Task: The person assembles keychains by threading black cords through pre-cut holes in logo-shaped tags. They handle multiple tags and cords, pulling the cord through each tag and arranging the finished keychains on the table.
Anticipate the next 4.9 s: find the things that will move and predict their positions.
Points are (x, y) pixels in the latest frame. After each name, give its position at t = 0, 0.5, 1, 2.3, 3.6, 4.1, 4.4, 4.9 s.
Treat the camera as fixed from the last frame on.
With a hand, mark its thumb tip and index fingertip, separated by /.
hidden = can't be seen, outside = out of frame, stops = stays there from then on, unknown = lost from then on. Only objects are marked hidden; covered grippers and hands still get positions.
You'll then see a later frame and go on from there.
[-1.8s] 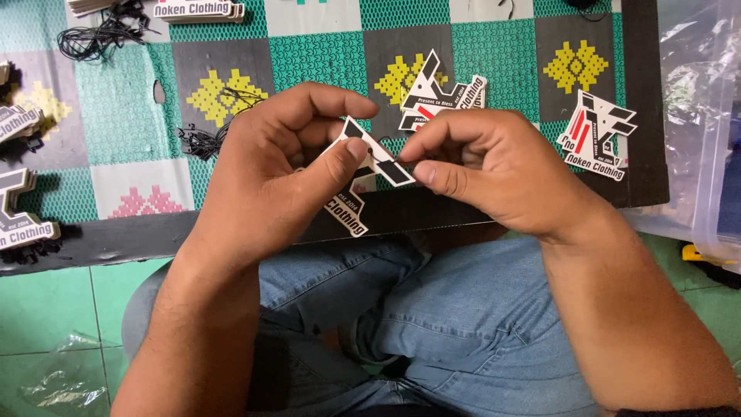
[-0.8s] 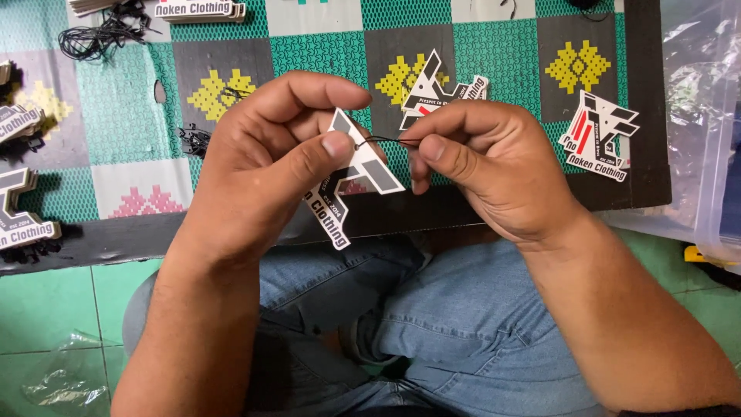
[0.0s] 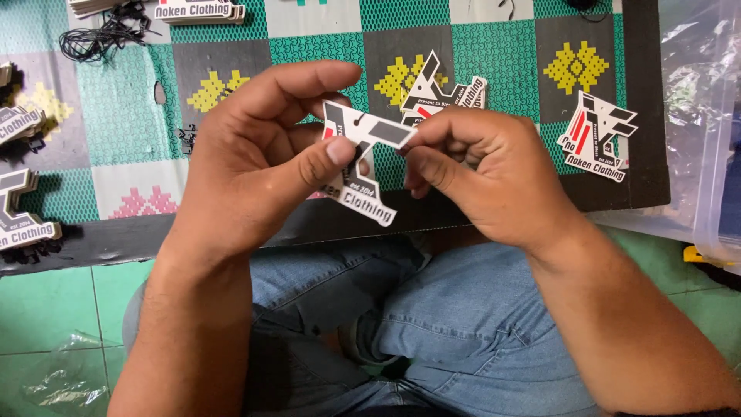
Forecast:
Noken Clothing logo tag: (357, 162) (357, 122) (373, 173) (367, 186) stops
black cord: (360, 117) (380, 162) hidden hidden hidden hidden (403, 183) (403, 183)
black cord: hidden hidden hidden hidden hidden (400, 129) (572, 35) (592, 26)
bundle of black cords: (188, 139) (188, 139) (188, 139) (188, 139) (206, 142) (212, 140) (291, 144) hidden
left hand: (350, 146)/(349, 74) (336, 98)/(324, 99) (357, 176)/(355, 152) (276, 130)/(252, 106) (382, 126)/(370, 139) (371, 136)/(365, 114) (321, 155)/(318, 121) (312, 119)/(308, 123)
right hand: (405, 157)/(403, 161) (384, 165)/(382, 170) (410, 185)/(410, 196) (434, 139)/(450, 77) (391, 167)/(371, 114) (466, 119)/(459, 120) (547, 63)/(540, 61) (561, 47)/(563, 49)

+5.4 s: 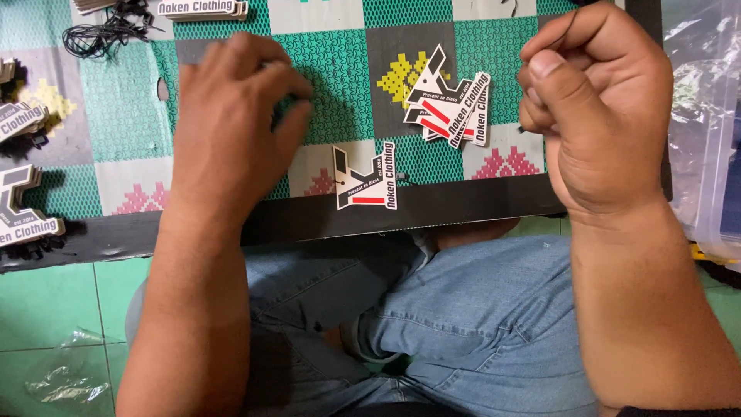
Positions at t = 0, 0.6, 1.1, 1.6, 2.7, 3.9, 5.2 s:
Noken Clothing logo tag: (442, 98) (442, 98) (428, 90) (419, 97) (435, 86) (449, 120) (413, 132)
black cord: (567, 32) (518, 109) (494, 113) (482, 121) (498, 112) (450, 117) (475, 122)
left hand: (306, 100)/(300, 93) (428, 107)/(390, 93) (430, 109)/(388, 84) (412, 110)/(397, 90) (428, 100)/(408, 100) (436, 123)/(425, 113) (400, 120)/(388, 113)
right hand: (538, 57)/(538, 56) (479, 105)/(483, 109) (467, 112)/(472, 120) (452, 119)/(456, 125) (461, 101)/(465, 112) (453, 126)/(457, 117) (487, 124)/(497, 119)

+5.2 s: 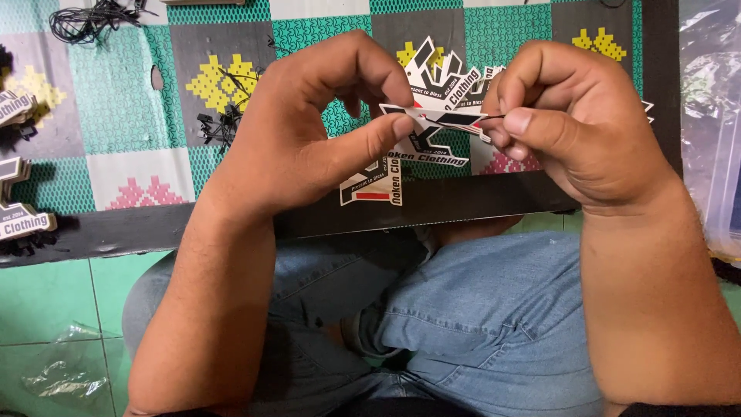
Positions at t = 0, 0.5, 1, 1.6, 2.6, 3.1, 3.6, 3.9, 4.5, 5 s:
Noken Clothing logo tag: (433, 130) (414, 110) (412, 99) (415, 103) (420, 104) (423, 113) (433, 116) (411, 100) (394, 94) (375, 174)
black cord: (489, 117) (477, 110) (467, 107) (474, 100) (361, 101) (367, 104) (379, 110) (358, 95) hidden hidden
left hand: (413, 114)/(400, 107) (395, 94)/(383, 88) (383, 91)/(372, 87) (389, 93)/(382, 94) (390, 121)/(377, 113) (391, 131)/(388, 116) (399, 134)/(397, 122) (380, 118)/(378, 111) (369, 104)/(361, 107) (349, 175)/(358, 144)
right hand: (502, 120)/(512, 114) (505, 121)/(513, 116) (499, 121)/(509, 117) (512, 100)/(533, 96) (440, 147)/(443, 120) (414, 152)/(397, 136) (395, 156)/(393, 138) (412, 162)/(388, 135) (408, 155)/(405, 135) (413, 169)/(412, 159)

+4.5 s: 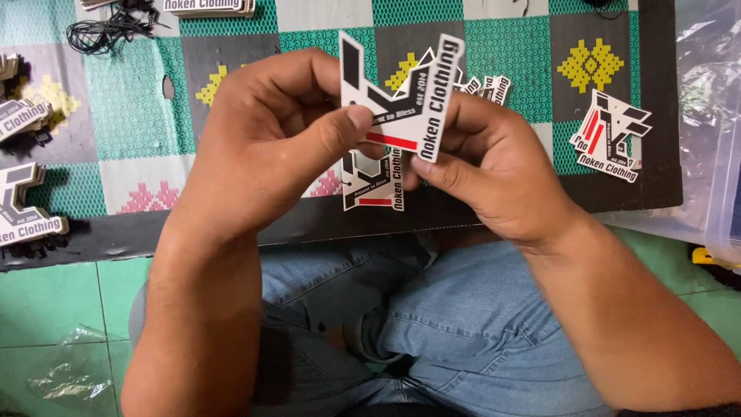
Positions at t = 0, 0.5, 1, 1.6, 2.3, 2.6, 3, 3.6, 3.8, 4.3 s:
Noken Clothing logo tag: (396, 104) (377, 181) (395, 195) (386, 173) (376, 180) (376, 181) (375, 182) stops
black cord: hidden (297, 71) (297, 71) (297, 71) (297, 71) (297, 71) (297, 71) (297, 71) (294, 76) (304, 57)
left hand: (371, 114)/(363, 117) (352, 182)/(361, 151) (377, 197)/(374, 159) (371, 179)/(366, 149) (348, 184)/(352, 150) (357, 212)/(349, 143) (350, 217)/(348, 148) (271, 64)/(267, 40) (269, 66)/(271, 58) (276, 53)/(273, 45)
right hand: (409, 163)/(406, 143) (415, 176)/(414, 166) (440, 137)/(416, 115) (402, 186)/(432, 198) (398, 199)/(392, 133) (393, 198)/(390, 132) (389, 194)/(396, 132) (432, 132)/(442, 92) (429, 132)/(437, 93) (415, 142)/(415, 108)

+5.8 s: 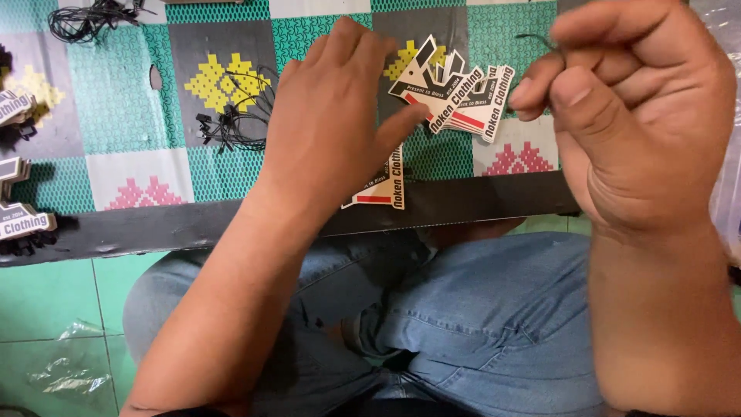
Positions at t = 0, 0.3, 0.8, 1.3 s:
black cord: (537, 39) (496, 63) (458, 100) (453, 90)
left hand: (425, 111)/(389, 51) (443, 117)/(385, 72) (425, 102)/(408, 95) (435, 126)/(421, 117)
right hand: (568, 78)/(570, 31) (514, 76)/(517, 72) (472, 106)/(477, 98) (470, 98)/(479, 90)

